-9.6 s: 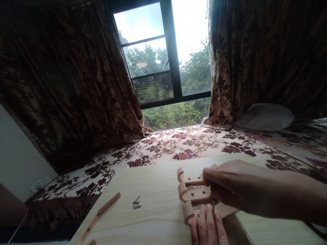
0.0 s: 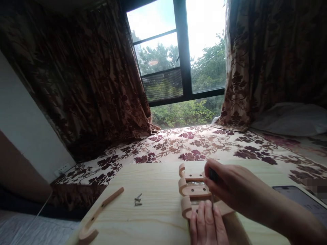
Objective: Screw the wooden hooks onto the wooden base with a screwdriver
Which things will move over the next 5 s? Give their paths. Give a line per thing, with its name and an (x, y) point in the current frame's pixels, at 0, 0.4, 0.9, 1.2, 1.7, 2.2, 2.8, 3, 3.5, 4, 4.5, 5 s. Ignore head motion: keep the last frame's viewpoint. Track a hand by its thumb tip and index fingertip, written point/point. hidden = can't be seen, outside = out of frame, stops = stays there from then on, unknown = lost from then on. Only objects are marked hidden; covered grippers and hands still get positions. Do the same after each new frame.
left hand: (217, 220)/(219, 209) (210, 221)/(218, 208) (211, 225)/(217, 210) unknown

